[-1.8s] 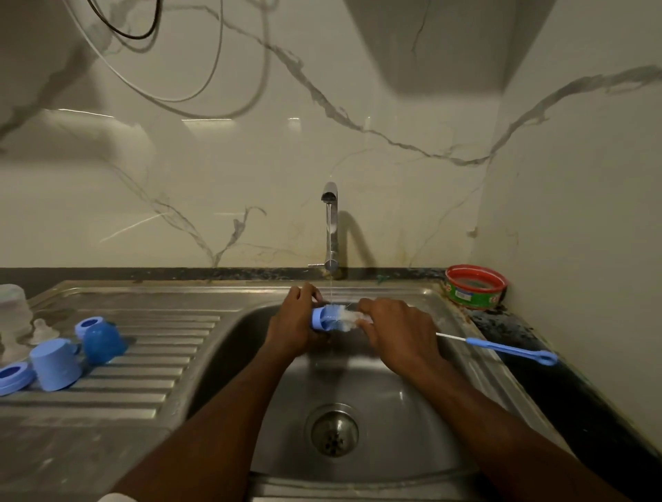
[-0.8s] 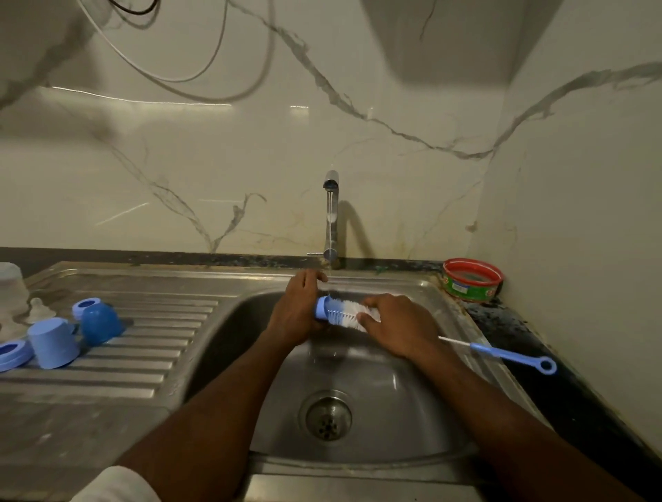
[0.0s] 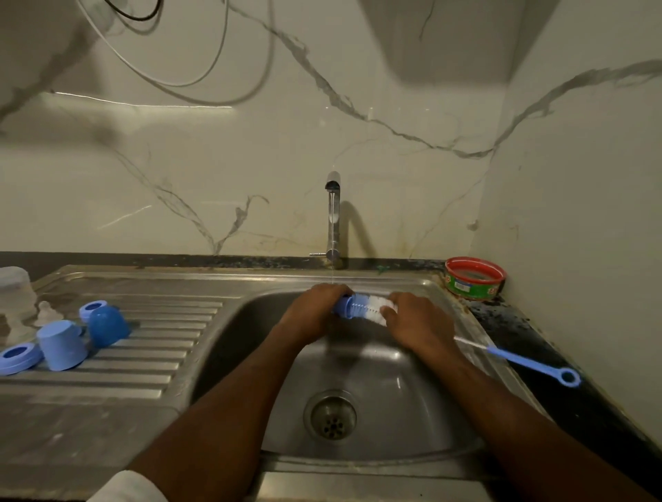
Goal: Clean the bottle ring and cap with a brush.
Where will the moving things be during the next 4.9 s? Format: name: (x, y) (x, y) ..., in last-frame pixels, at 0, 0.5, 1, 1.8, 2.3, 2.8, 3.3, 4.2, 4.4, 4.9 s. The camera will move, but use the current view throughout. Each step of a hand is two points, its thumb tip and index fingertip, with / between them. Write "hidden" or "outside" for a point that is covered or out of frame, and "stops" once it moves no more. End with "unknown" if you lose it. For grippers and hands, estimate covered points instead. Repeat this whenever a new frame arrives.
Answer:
light blue bottle cap: (343, 306) (333, 312) (331, 287) (334, 286) (333, 308) (333, 298) (333, 317) (334, 305) (333, 301) (333, 286)
left hand: (345, 317)/(350, 293) (332, 313)/(339, 295) (338, 303)/(326, 283) (339, 298)/(324, 282) (338, 309)/(323, 293) (337, 307)/(323, 290) (329, 322)/(336, 296) (338, 307)/(326, 293) (337, 303)/(323, 287) (337, 298)/(323, 282)
right hand: (382, 305)/(388, 302) (397, 332)/(403, 327) (387, 335)/(391, 329) (380, 343)/(388, 337) (383, 344)/(389, 336) (382, 342)/(390, 335) (390, 334)/(399, 326) stops

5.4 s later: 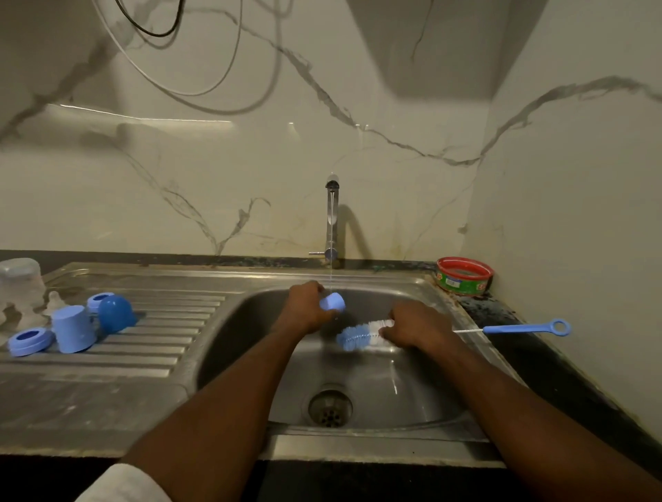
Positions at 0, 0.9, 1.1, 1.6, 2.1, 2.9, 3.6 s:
blue and white bottle brush: (453, 331) (443, 348) (451, 352) (367, 317) (273, 296) (347, 317) (477, 352)
light blue bottle cap: (332, 302) (319, 318) (317, 315) (205, 284) (153, 275) (148, 284) (143, 292)
left hand: (336, 310)/(320, 291) (324, 323)/(319, 306) (323, 322)/(318, 301) (206, 286)/(202, 271) (143, 278)/(137, 260) (162, 280)/(151, 257) (267, 301)/(267, 288)
right hand: (380, 328)/(388, 320) (379, 335)/(385, 329) (389, 333)/(388, 328) (290, 292)/(297, 288) (207, 278)/(214, 284) (259, 293)/(267, 295) (375, 312)/(391, 310)

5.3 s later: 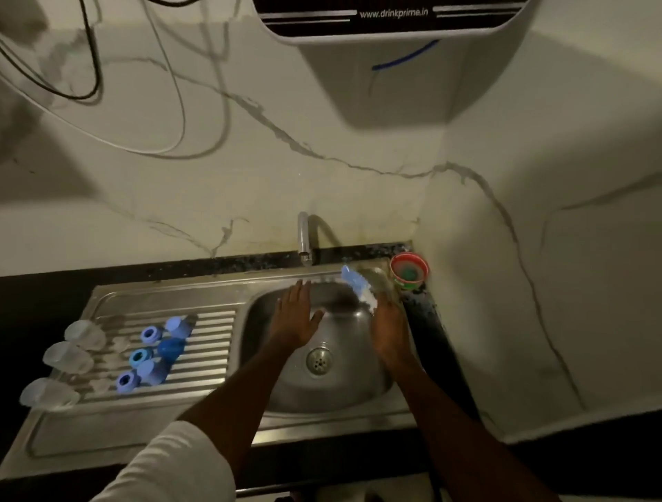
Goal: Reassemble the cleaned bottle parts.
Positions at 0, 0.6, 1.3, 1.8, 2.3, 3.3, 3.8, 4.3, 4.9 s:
blue and white bottle brush: (388, 329) (439, 345) (342, 335) stops
light blue bottle ring: (127, 382) (127, 382) (127, 382) (127, 382) (127, 382) (132, 358) (109, 215) (42, 153) (43, 165)
clear bottle nipple: (100, 385) (100, 385) (100, 385) (100, 385) (109, 373) (126, 351) (101, 241) (73, 200) (57, 196)
left hand: (323, 311)/(306, 281) (326, 328)/(320, 306) (305, 342)/(299, 316) (193, 346)/(195, 336) (68, 388)/(71, 380) (103, 358)/(107, 351) (81, 246)/(87, 246) (46, 207)/(54, 202) (32, 213)/(38, 207)
right hand: (378, 311)/(377, 296) (430, 323)/(434, 334) (327, 320)/(325, 307) (246, 363)/(253, 365) (115, 392)/(118, 389) (114, 366)/(122, 361) (85, 224)/(75, 206) (21, 153)/(9, 126) (9, 167)/outside

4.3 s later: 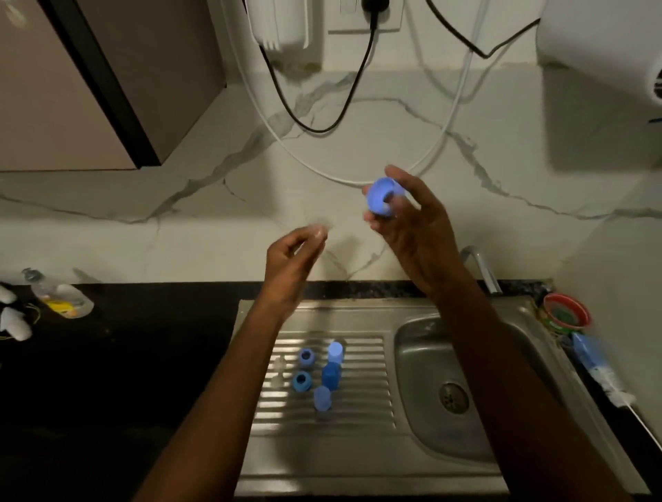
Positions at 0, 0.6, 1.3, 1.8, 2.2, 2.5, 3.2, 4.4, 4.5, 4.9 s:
light blue bottle ring: (385, 197) (392, 209) (345, 313) (334, 313) (336, 302) (343, 300) (334, 320) (317, 375) (315, 358) (339, 342)
clear baby bottle: (232, 409) (232, 409) (232, 409) (232, 409) (232, 409) (232, 409) (232, 409) (233, 404) (241, 386) (273, 348)
clear bottle nipple: (320, 230) (318, 226) (333, 319) (341, 315) (343, 306) (346, 305) (341, 323) hidden hidden hidden
left hand: (322, 239)/(323, 234) (323, 245)/(326, 239) (336, 321)/(339, 319) (336, 310)/(334, 322) (336, 301)/(337, 304) (342, 301)/(344, 301) (337, 314)/(337, 320) (238, 409)/(224, 391) (244, 384)/(225, 370) (268, 355)/(268, 329)
right hand: (393, 199)/(390, 174) (385, 213)/(381, 193) (343, 319)/(352, 302) (331, 325)/(338, 305) (343, 314)/(347, 299) (353, 307)/(351, 301) (331, 332)/(328, 311) (312, 381)/(311, 368) (309, 362)/(309, 352) (335, 344)/(333, 341)

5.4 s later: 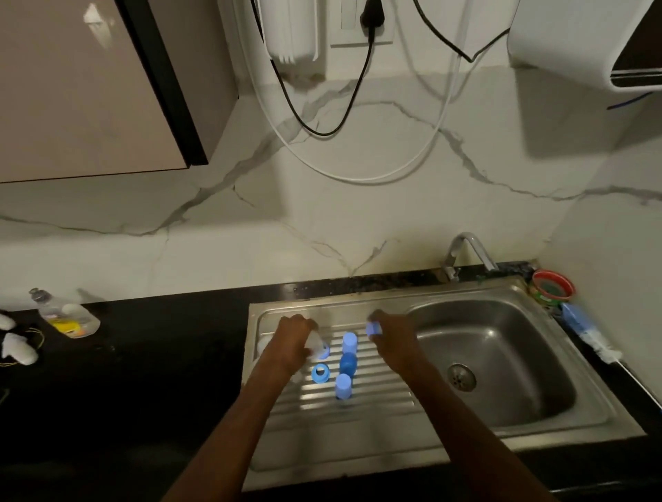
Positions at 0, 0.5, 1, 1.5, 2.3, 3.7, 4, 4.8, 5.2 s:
light blue bottle cap: (343, 386) (343, 386) (343, 386) (343, 386) (343, 386) (345, 378) (396, 190) (373, 328) (418, 178)
light blue bottle ring: (373, 329) (378, 262) (390, 239) (368, 312) (362, 323) (308, 340) (296, 212) (307, 330) (312, 203)
clear baby bottle: (313, 343) (318, 274) (334, 252) (338, 312) (333, 322) (289, 338) (278, 227) (300, 315) (287, 227)
clear bottle nipple: hidden (388, 268) (402, 246) (381, 315) (374, 323) hidden hidden hidden hidden
left hand: (318, 340)/(317, 315) (314, 281)/(306, 275) (329, 267)/(321, 251) (327, 312)/(326, 312) (331, 322)/(329, 310) (303, 341)/(291, 325) (289, 237)/(265, 212) (312, 321)/(303, 301) (295, 246)/(274, 216)
right hand: (371, 324)/(368, 322) (376, 273)/(377, 263) (381, 250)/(388, 234) (365, 319)/(364, 303) (364, 304)/(361, 336) (339, 370)/(343, 372) (399, 201)/(409, 182) (369, 323)/(368, 317) (416, 195)/(425, 174)

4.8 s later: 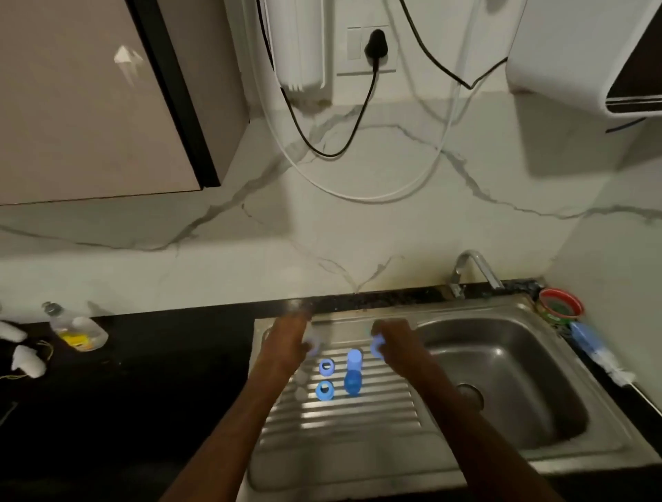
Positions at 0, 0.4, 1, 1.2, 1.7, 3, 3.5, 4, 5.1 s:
light blue bottle cap: (378, 345) (421, 199) (386, 338) (385, 341) (384, 326) (182, 393) stops
light blue bottle ring: (311, 346) (318, 222) (359, 332) (364, 343) (366, 327) hidden hidden hidden hidden
clear baby bottle: (305, 331) (294, 245) (329, 336) (336, 343) (340, 331) (190, 406) stops
bright blue bottle ring: (325, 390) (325, 390) (325, 390) (325, 390) (325, 390) (325, 390) (325, 390) (322, 388) (368, 291)
clear bottle nipple: (301, 393) (301, 393) (301, 393) (301, 393) (301, 393) (301, 393) (301, 393) hidden (333, 290)
left hand: (317, 337)/(308, 317) (301, 264)/(281, 235) (329, 341)/(322, 323) (336, 344)/(327, 325) (336, 330)/(333, 320) (203, 406)/(186, 391) (213, 353)/(189, 335) (301, 387)/(297, 377) (336, 295)/(332, 293)
right hand: (374, 340)/(372, 333) (418, 215)/(426, 196) (390, 338)/(386, 332) (386, 338)/(382, 331) (382, 322)/(380, 315) (304, 398)/(311, 403) (329, 382)/(330, 389) (336, 405)/(332, 396) (365, 301)/(374, 278)

